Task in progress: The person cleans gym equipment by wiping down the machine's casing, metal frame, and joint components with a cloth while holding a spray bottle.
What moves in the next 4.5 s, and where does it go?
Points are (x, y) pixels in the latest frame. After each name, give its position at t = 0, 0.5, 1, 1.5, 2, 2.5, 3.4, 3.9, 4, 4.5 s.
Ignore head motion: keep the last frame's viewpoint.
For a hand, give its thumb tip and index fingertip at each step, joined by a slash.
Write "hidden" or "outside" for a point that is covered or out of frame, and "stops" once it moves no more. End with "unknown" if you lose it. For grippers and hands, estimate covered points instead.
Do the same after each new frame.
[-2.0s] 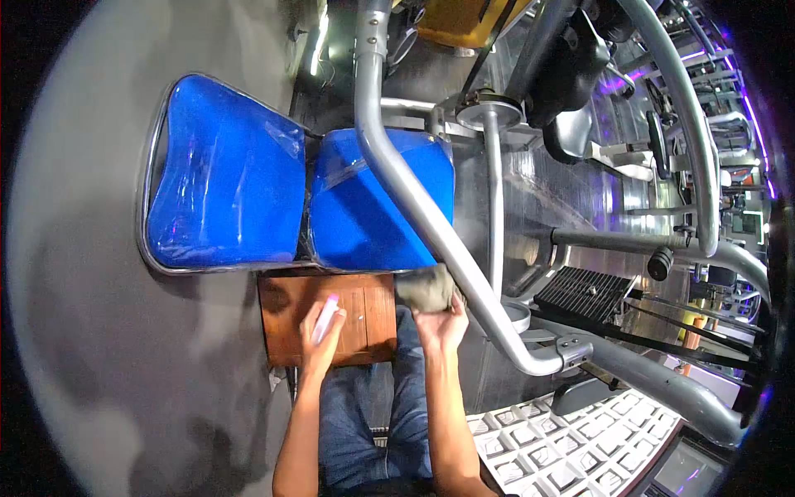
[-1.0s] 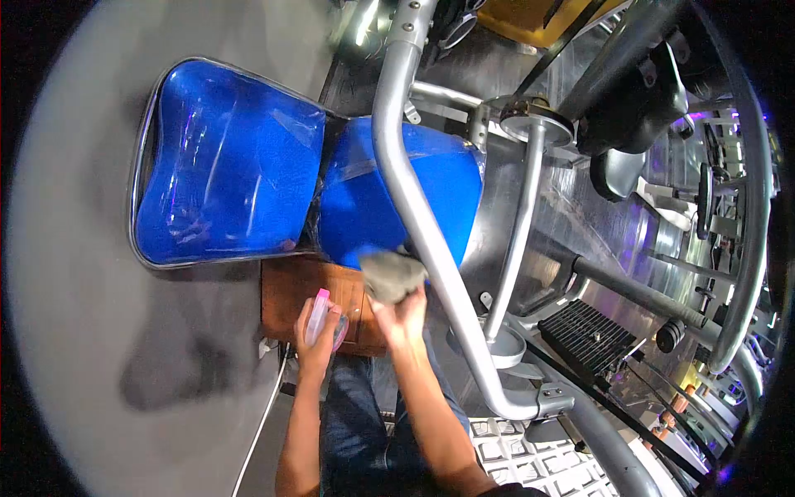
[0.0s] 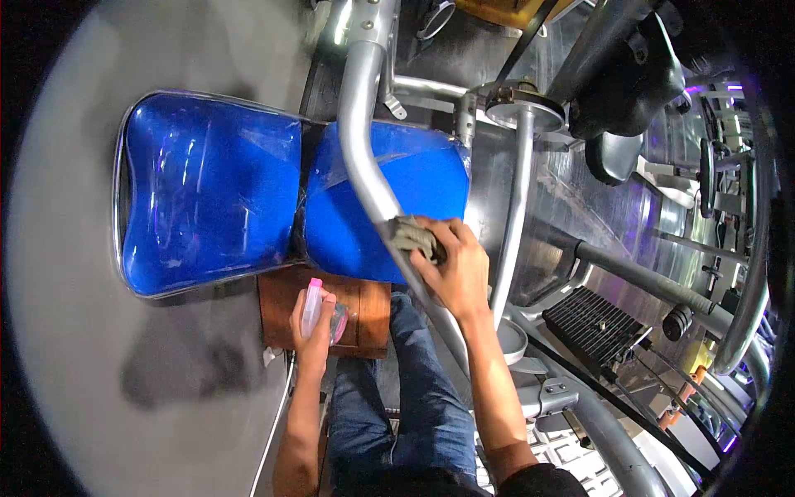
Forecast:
clear spray bottle with pink nozzle: (318, 312) (334, 296) (330, 285) (322, 276) (321, 286) (295, 309) (242, 364) (276, 332) (265, 328) (239, 279)
olive-grey cloth: (415, 240) (467, 302) (431, 233) (424, 221) (441, 276) (378, 238) (395, 216) (409, 261) (376, 263) (473, 294)
left hand: (330, 293)/(328, 297) (350, 280)/(346, 281) (341, 268)/(337, 265) (338, 259)/(335, 259) (339, 272)/(336, 272) (310, 301)/(303, 287) (251, 353)/(250, 343) (295, 316)/(295, 310) (280, 305)/(283, 299) (266, 257)/(264, 243)
right hand: (417, 254)/(423, 226) (462, 294)/(457, 282) (425, 223)/(419, 210) (413, 213)/(415, 200) (451, 295)/(439, 255) (400, 258)/(373, 228) (346, 221)/(339, 210) (374, 275)/(371, 260) (385, 280)/(377, 258) (477, 273)/(477, 242)

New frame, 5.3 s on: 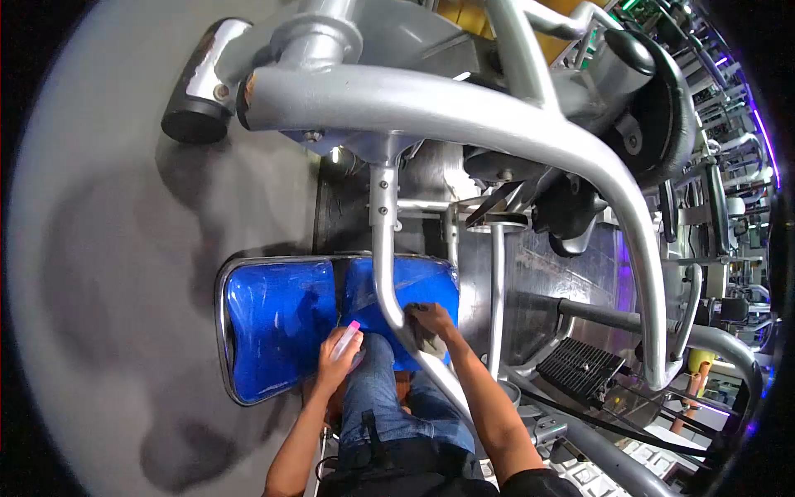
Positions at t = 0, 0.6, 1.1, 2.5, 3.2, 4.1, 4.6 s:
clear spray bottle with pink nozzle: (345, 343) (335, 333) (334, 342) (308, 347) (314, 308) (323, 300) (312, 290)
olive-grey cloth: (424, 329) (438, 342) (394, 312) (388, 298) (381, 305) (407, 288) (407, 299)
left hand: (359, 334)/(358, 335) (347, 321)/(345, 323) (345, 330)/(346, 335) (318, 336)/(317, 332) (329, 301)/(329, 302) (336, 287)/(335, 288) (325, 278)/(328, 279)
right hand: (406, 306)/(410, 303) (433, 325)/(426, 318) (400, 330)/(391, 306) (363, 296)/(369, 289) (389, 312)/(380, 300) (406, 275)/(411, 261) (402, 278)/(397, 277)

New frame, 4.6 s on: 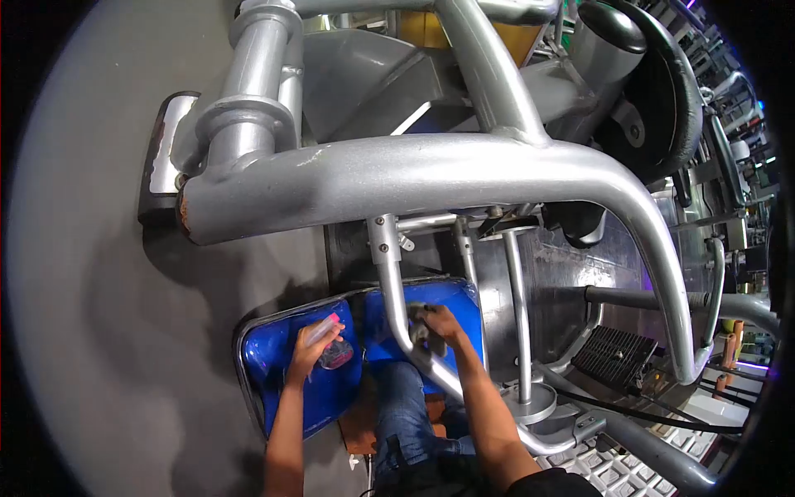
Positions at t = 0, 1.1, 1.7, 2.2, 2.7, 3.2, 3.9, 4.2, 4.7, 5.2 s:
clear spray bottle with pink nozzle: (327, 339) (320, 303) (313, 303) (306, 297) (314, 286) (326, 281) (336, 285) (333, 283) (316, 279) (323, 282)
olive-grey cloth: (425, 328) (409, 293) (373, 290) (403, 327) (405, 234) (403, 261) (411, 246) (396, 232) (393, 244) (389, 240)
left hand: (336, 326)/(341, 325) (336, 292)/(339, 292) (326, 293)/(334, 292) (317, 289)/(327, 291) (326, 273)/(331, 278) (337, 264)/(340, 267) (353, 275)/(353, 277) (348, 271)/(349, 274) (335, 266)/(331, 272) (343, 276)/(339, 274)
right hand: (416, 309)/(412, 307) (412, 302)/(411, 280) (372, 297)/(369, 292) (368, 338)/(373, 333) (406, 226)/(406, 211) (403, 255)/(400, 236) (406, 238)/(403, 223) (398, 238)/(401, 218) (358, 244)/(361, 238) (367, 256)/(372, 249)

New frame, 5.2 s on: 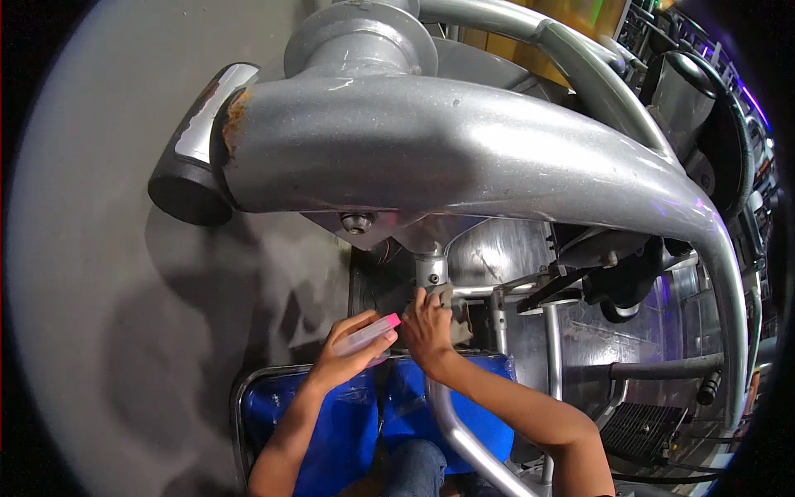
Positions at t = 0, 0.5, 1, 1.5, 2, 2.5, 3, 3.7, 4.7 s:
clear spray bottle with pink nozzle: (366, 339) (358, 335) (353, 334) (346, 333) (349, 338) (352, 341) (351, 343) (342, 342) (344, 351)
olive-grey cloth: (440, 302) (404, 274) (414, 284) (428, 286) (443, 289) (428, 286) (388, 295) (415, 265) (452, 241)
left hand: (395, 334)/(387, 332) (385, 323)/(380, 329) (381, 322)/(375, 330) (373, 318)/(367, 323) (378, 323)/(373, 328) (373, 325)/(372, 329) (371, 330)/(372, 330) (369, 325)/(367, 330) (371, 335)/(363, 335)
right hand: (412, 317)/(419, 310) (414, 288)/(404, 273) (409, 302)/(410, 297) (384, 286)/(389, 285) (460, 279)/(470, 264) (445, 267)/(445, 264) (402, 281)/(408, 273) (413, 271)/(429, 255) (489, 201)/(503, 187)

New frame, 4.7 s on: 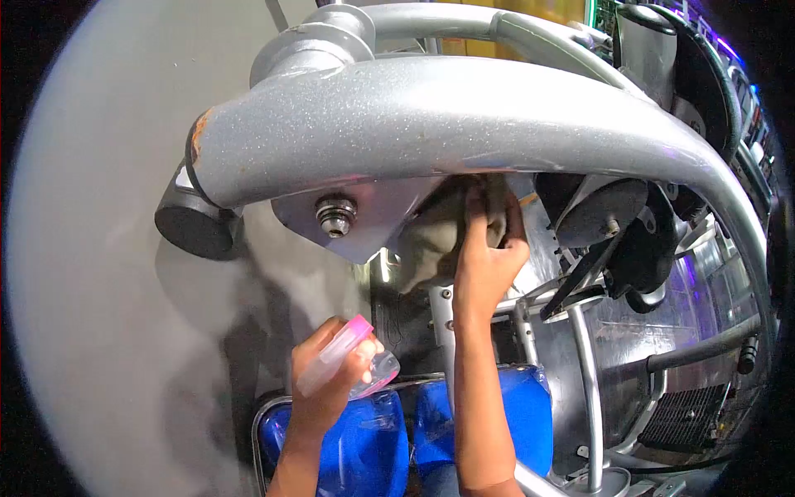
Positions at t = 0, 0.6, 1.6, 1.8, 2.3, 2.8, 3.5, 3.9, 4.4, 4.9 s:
clear spray bottle with pink nozzle: (345, 362) (360, 362) (358, 360) (355, 360) (340, 359) (310, 356) (266, 356) (243, 350) (218, 350) (226, 349)
olive-grey cloth: (445, 241) (446, 238) (486, 255) (468, 266) (441, 245) (429, 254) (412, 259) (418, 272) (307, 252) (427, 284)
left hand: (369, 341)/(366, 346) (381, 345)/(385, 346) (379, 345)/(381, 343) (375, 341)/(377, 342) (353, 339)/(359, 341) (336, 341)/(341, 339) (294, 340)/(301, 341) (269, 328)/(275, 333) (239, 327)/(251, 332) (246, 327)/(256, 330)
right hand: (473, 193)/(487, 179) (505, 178)/(499, 166) (526, 221)/(509, 221) (498, 226)/(493, 227) (478, 188)/(487, 179) (450, 218)/(482, 200) (419, 218)/(448, 175) (417, 232)/(439, 213) (301, 244)/(314, 212) (434, 266)/(453, 232)

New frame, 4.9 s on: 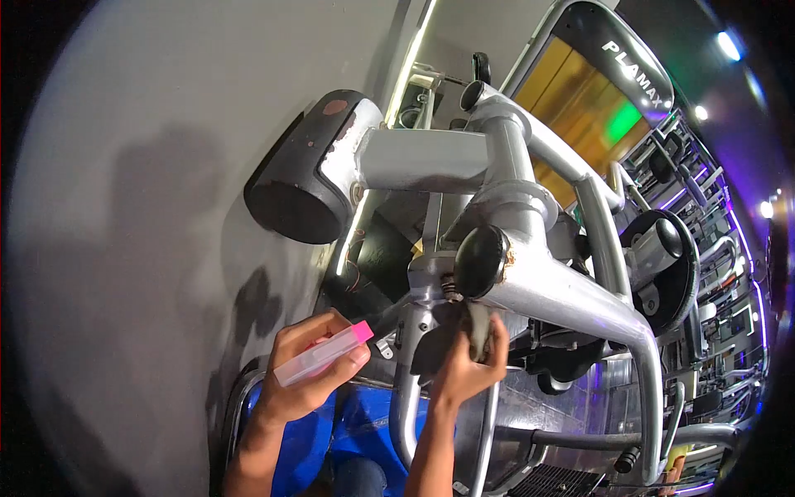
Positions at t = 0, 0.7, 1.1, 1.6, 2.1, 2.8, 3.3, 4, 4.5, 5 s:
clear spray bottle with pink nozzle: (323, 355) (332, 360) (319, 348) (271, 342) (174, 354) (185, 337) (192, 335) (204, 317) (202, 303) (209, 252)
olive-grey cloth: (457, 335) (450, 329) (385, 351) (388, 350) (291, 237) (314, 268) (281, 231) (324, 260) (331, 17) (276, 147)
left hand: (367, 347)/(358, 346) (376, 352)/(368, 352) (360, 338)/(353, 338) (296, 320)/(295, 323) (212, 332)/(218, 326) (227, 312)/(235, 316) (232, 316)/(240, 317) (246, 296)/(241, 304) (247, 285)/(249, 286) (260, 225)/(259, 235)
right hand: (466, 326)/(490, 311) (462, 314)/(489, 308) (386, 351)/(398, 325) (388, 370)/(387, 321) (293, 266)/(297, 207) (310, 289)/(311, 254) (297, 262)/(297, 195) (328, 279)/(339, 231) (352, 19)/(336, 4) (279, 157)/(289, 148)

